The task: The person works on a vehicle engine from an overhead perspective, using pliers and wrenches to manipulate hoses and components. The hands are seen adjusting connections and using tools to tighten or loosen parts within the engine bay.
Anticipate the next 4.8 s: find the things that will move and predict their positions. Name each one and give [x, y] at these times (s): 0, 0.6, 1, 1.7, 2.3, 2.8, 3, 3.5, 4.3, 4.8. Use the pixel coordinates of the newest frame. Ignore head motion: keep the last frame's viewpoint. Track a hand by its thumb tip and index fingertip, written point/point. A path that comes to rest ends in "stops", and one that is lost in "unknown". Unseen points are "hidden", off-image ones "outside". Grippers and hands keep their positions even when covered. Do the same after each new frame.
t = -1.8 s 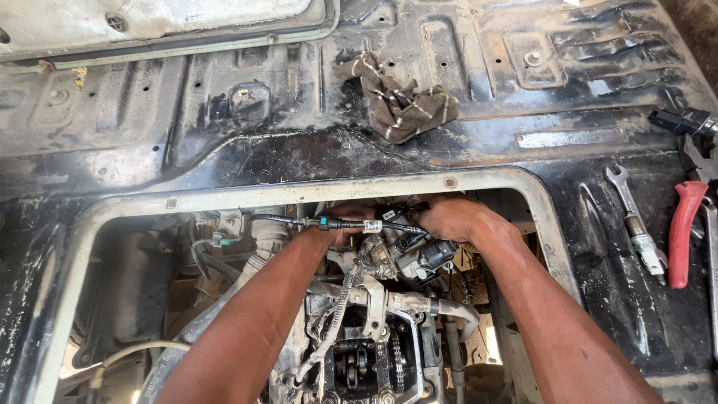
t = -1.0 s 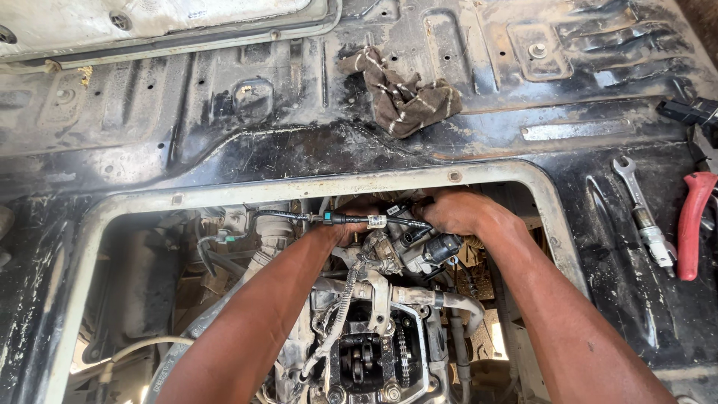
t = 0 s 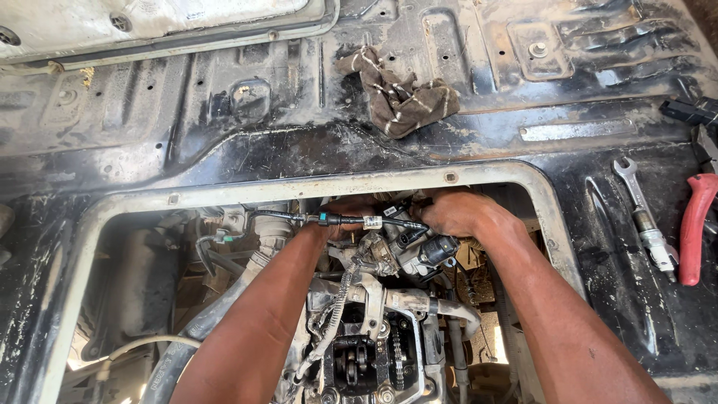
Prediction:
left hand: [372, 214]/[375, 214] [377, 217]/[389, 206] [373, 220]/[382, 206] [375, 220]/[386, 203] [379, 215]/[389, 205] [382, 216]/[390, 208] [379, 215]/[391, 205] [382, 216]/[391, 208] [364, 217]/[364, 225] [375, 210]/[375, 216]
right hand: [432, 220]/[442, 233] [446, 223]/[450, 233] [445, 226]/[446, 230] [434, 225]/[443, 231] [439, 223]/[440, 234] [438, 224]/[439, 234] [437, 226]/[442, 232] [435, 216]/[426, 208] [380, 192]/[396, 195] [380, 193]/[391, 183]

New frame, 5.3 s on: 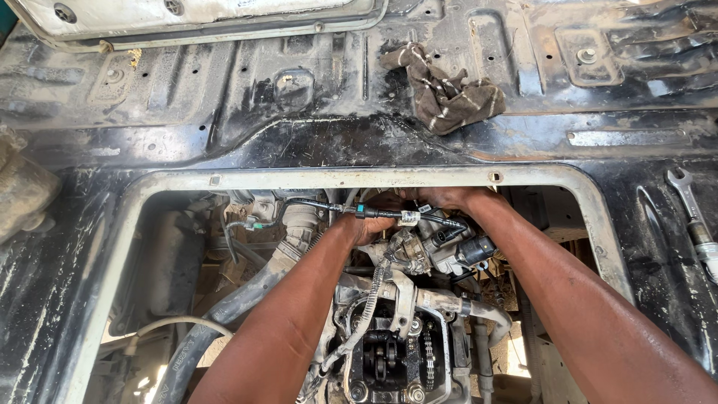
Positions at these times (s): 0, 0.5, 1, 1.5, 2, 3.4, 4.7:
left hand: [407, 203]/[408, 212] [403, 212]/[402, 214] [380, 175]/[392, 181] [369, 171]/[382, 178] [388, 176]/[398, 185] [384, 174]/[394, 183] [408, 210]/[410, 207]
right hand: [409, 172]/[419, 162] [418, 171]/[425, 182] [420, 167]/[422, 181] [407, 192]/[408, 184] [406, 183]/[405, 184] [411, 183]/[417, 185] [421, 160]/[417, 174]

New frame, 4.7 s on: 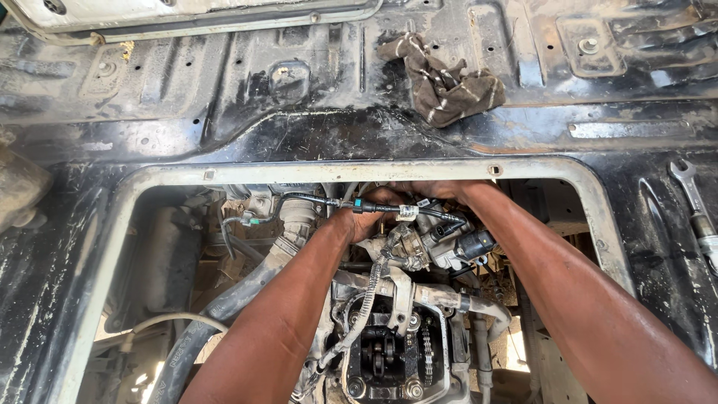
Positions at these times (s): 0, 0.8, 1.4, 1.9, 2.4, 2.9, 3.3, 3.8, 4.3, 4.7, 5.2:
right hand: [419, 154]/[415, 168] [414, 168]/[417, 180] [407, 186]/[426, 193] [413, 178]/[414, 174] [414, 158]/[412, 172] [421, 187]/[413, 174] [414, 175]/[413, 186] [403, 199]/[403, 171] [407, 182]/[402, 184] [413, 184]/[413, 184] [414, 184]/[411, 175]

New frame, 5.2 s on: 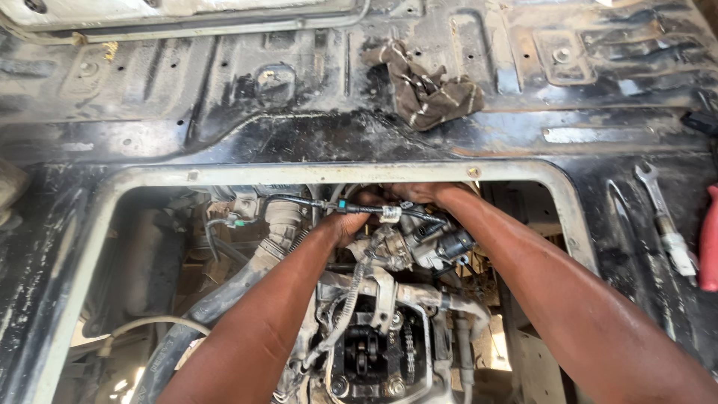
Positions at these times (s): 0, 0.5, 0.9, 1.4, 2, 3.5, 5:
grey corrugated wiring harness: [349, 306] [349, 306] [349, 306] [349, 306] [349, 306] [349, 306] [321, 357]
left hand: [392, 205]/[391, 214] [367, 233]/[358, 221] [359, 240]/[355, 239] [297, 367]/[368, 339] [403, 285]/[388, 269] [404, 236]/[403, 241] [381, 319]/[356, 305]
right hand: [397, 189]/[394, 180] [397, 190]/[398, 179] [431, 181]/[424, 191] [479, 237]/[470, 221] [491, 251]/[480, 227] [485, 246]/[482, 220] [491, 275]/[487, 241]

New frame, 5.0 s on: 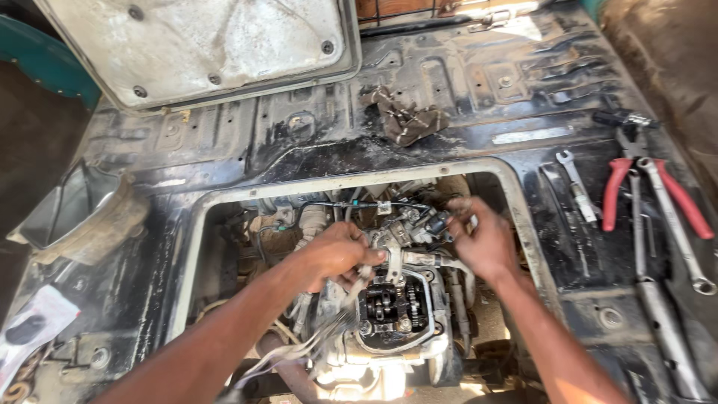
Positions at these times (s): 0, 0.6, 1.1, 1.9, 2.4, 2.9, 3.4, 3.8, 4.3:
grey corrugated wiring harness: [347, 304] [465, 295] [472, 297] [459, 295] [440, 288] [444, 320] [462, 314] [463, 306] [454, 260]
left hand: [380, 253]/[365, 250] [446, 254]/[429, 257] [463, 290]/[466, 295] [464, 295]/[462, 300] [444, 293]/[439, 301] [461, 319]/[464, 322] [464, 305]/[463, 309] [459, 295]/[464, 302] [440, 286]/[413, 298]
right hand: [458, 231]/[455, 210] [521, 312]/[482, 341] [476, 334]/[485, 301] [454, 295]/[453, 288] [466, 280]/[452, 263] [472, 286]/[472, 283] [500, 316]/[491, 310] [479, 299]/[471, 299] [508, 262]/[503, 252]

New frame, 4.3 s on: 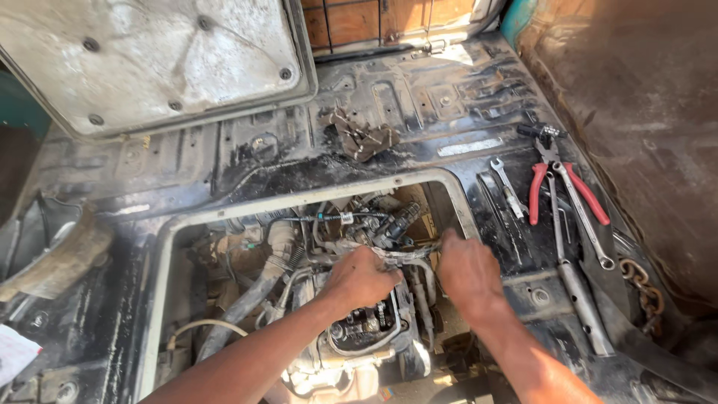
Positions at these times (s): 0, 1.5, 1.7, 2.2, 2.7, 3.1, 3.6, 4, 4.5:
grey corrugated wiring harness: [411, 256] [422, 269] [420, 269] [416, 286] [413, 280] [412, 273] [410, 269] [406, 270] [397, 264]
left hand: [398, 278]/[376, 293] [326, 214]/[326, 181] [326, 204]/[325, 171] stops
right hand: [454, 252]/[450, 243] [454, 236]/[442, 238] [450, 239]/[437, 238] [438, 273]/[432, 276] [429, 250]/[426, 236] [428, 249]/[416, 226] [422, 243]/[408, 219] [423, 224]/[405, 223] [411, 221]/[401, 222]

